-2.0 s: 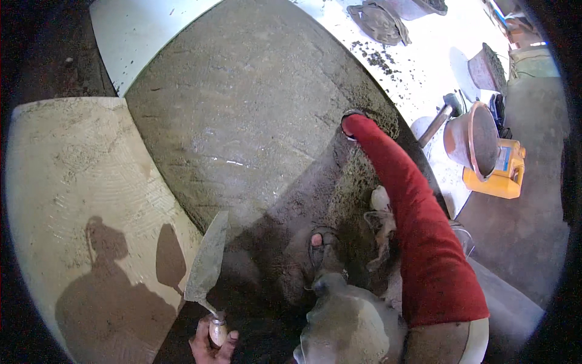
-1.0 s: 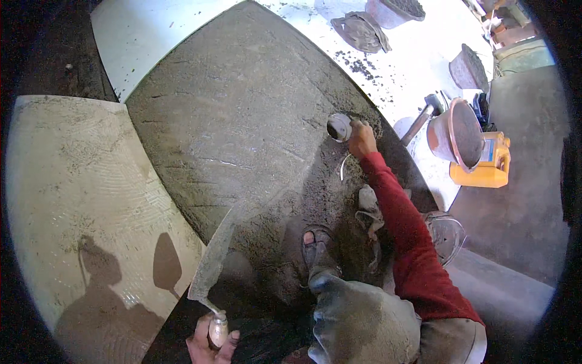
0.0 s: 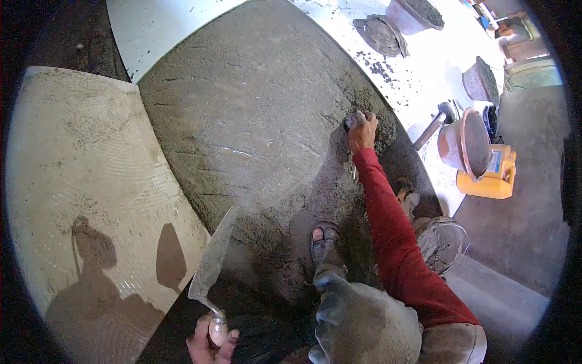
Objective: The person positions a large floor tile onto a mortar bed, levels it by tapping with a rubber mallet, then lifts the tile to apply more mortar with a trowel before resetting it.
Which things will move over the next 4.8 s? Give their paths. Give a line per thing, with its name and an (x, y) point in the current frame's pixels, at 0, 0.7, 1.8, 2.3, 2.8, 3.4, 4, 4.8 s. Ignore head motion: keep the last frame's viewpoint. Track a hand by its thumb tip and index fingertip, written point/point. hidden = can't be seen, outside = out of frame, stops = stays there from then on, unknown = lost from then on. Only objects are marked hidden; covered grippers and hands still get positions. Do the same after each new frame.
right hand: (354, 119)/(358, 112) (346, 125)/(347, 122) (361, 131)/(363, 120) (373, 133)/(378, 120) (357, 115)/(378, 100) (358, 120)/(354, 110) (353, 133)/(344, 123) (369, 131)/(371, 127)

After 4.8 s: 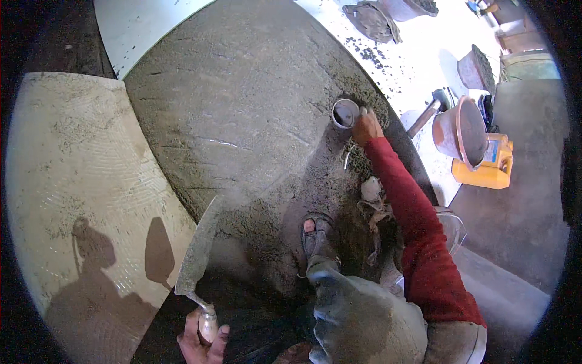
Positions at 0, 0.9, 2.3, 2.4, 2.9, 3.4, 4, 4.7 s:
steel trowel with wooden handle: (197, 258) (169, 248) (161, 252) (163, 251) (157, 242) (152, 246) (162, 247) (192, 247)
claw hammer with wooden handle: (389, 190) (389, 190) (481, 233) (486, 230) (461, 191) (441, 166) (448, 172) (452, 184)
left hand: (225, 325)/(209, 310) (214, 325)/(195, 303) (217, 337)/(196, 317) (219, 336)/(198, 316) (205, 325)/(188, 304) (206, 321)/(193, 307) (214, 321)/(205, 307) (234, 320)/(229, 304)
right hand: (358, 119)/(360, 114) (380, 331)/(366, 298) (498, 219)/(503, 213) (499, 216)/(503, 211) (440, 184)/(444, 175) (436, 160)/(433, 157) (452, 171)/(459, 169) (369, 266)/(373, 259)

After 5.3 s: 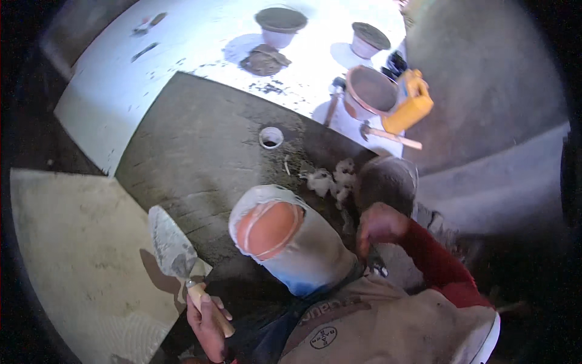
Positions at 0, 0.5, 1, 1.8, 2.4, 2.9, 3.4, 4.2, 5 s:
steel trowel with wooden handle: (176, 255) (171, 253) (321, 122) (464, 193) (293, 127) (239, 255) (235, 290) (232, 315) (82, 266)
dark mortar bucket with wire handle: (386, 186) (386, 186) (386, 186) (387, 185) (230, 223) (237, 316) (219, 312) (224, 333) (210, 355)
large beige floor tile: (91, 255) (91, 255) (91, 255) (91, 255) (91, 255) (91, 255) (91, 255) (91, 255) (86, 282)
left hand: (205, 294)/(207, 285) (196, 288)/(201, 279) (314, 182)/(307, 175) (367, 171)/(362, 167) (241, 231)/(241, 241) (229, 347)/(229, 341) (212, 332)/(218, 327) (224, 361)/(218, 350) outside/(97, 352)
right hand: (351, 241)/(344, 242) (345, 255)/(334, 236) (331, 172)/(328, 165) (435, 218)/(440, 212) (318, 160)/(317, 152) (244, 222)/(241, 218) (235, 273)/(234, 269) (257, 291)/(266, 282) (116, 271)/(120, 266)

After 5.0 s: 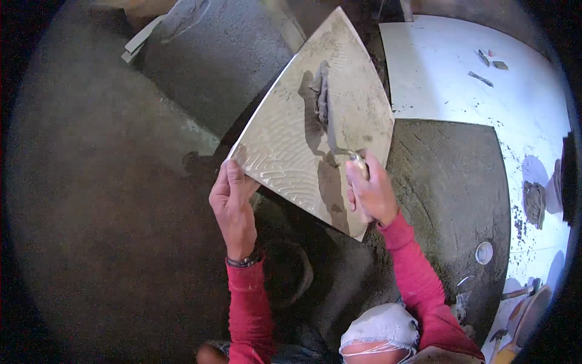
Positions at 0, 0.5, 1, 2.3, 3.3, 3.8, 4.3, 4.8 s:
steel trowel with wooden handle: (329, 123) (345, 121) (290, 146) (299, 196) (316, 212) (261, 218) (329, 192) (315, 184)
left hand: (231, 168)/(243, 151) (226, 164)/(245, 153) (228, 158)/(246, 154) (190, 159)/(234, 152) (192, 166)/(234, 154) (180, 169)/(231, 158) (180, 171)/(231, 159) (178, 175)/(229, 161)
right hand: (349, 166)/(352, 167) (359, 158)/(363, 159) (315, 196)/(324, 182) (324, 246)/(329, 238) (337, 249)/(341, 246) (308, 249)/(314, 244) (340, 232)/(346, 228) (340, 223)/(346, 219)

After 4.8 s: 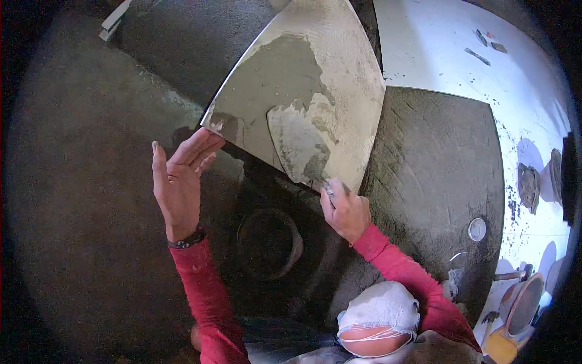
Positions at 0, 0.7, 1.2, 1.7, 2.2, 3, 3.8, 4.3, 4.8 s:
steel trowel with wooden handle: (301, 150) (335, 69) (309, 58) (330, 60) (316, 91) (352, 105) (361, 141) (332, 246) (327, 253)
dark mortar bucket with wire handle: (269, 244) (269, 244) (269, 244) (269, 244) (269, 244) (269, 244) (269, 244) (281, 241) (289, 238)
left hand: (153, 146)/(206, 127) (161, 151)/(212, 130) (165, 150)/(218, 135) (190, 192)/(220, 193) (217, 253)/(225, 249) (214, 257)/(224, 252) (233, 249)/(244, 245) (266, 232)/(275, 227) (274, 234)/(280, 228)
right hand: (327, 191)/(335, 187) (355, 103)/(361, 100) (340, 87)/(347, 85) (344, 96)/(350, 93) (335, 139)/(348, 137) (358, 127)/(360, 134) (376, 170)/(374, 173) (369, 252)/(372, 244) (341, 255)/(337, 243)

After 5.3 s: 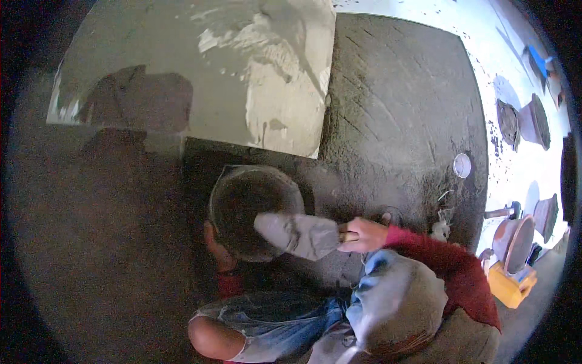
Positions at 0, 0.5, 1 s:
steel trowel with wooden handle: (303, 236) (296, 146) (280, 131)
right hand: (342, 247)/(342, 242) (303, 191)/(311, 182) (302, 179)/(306, 177)

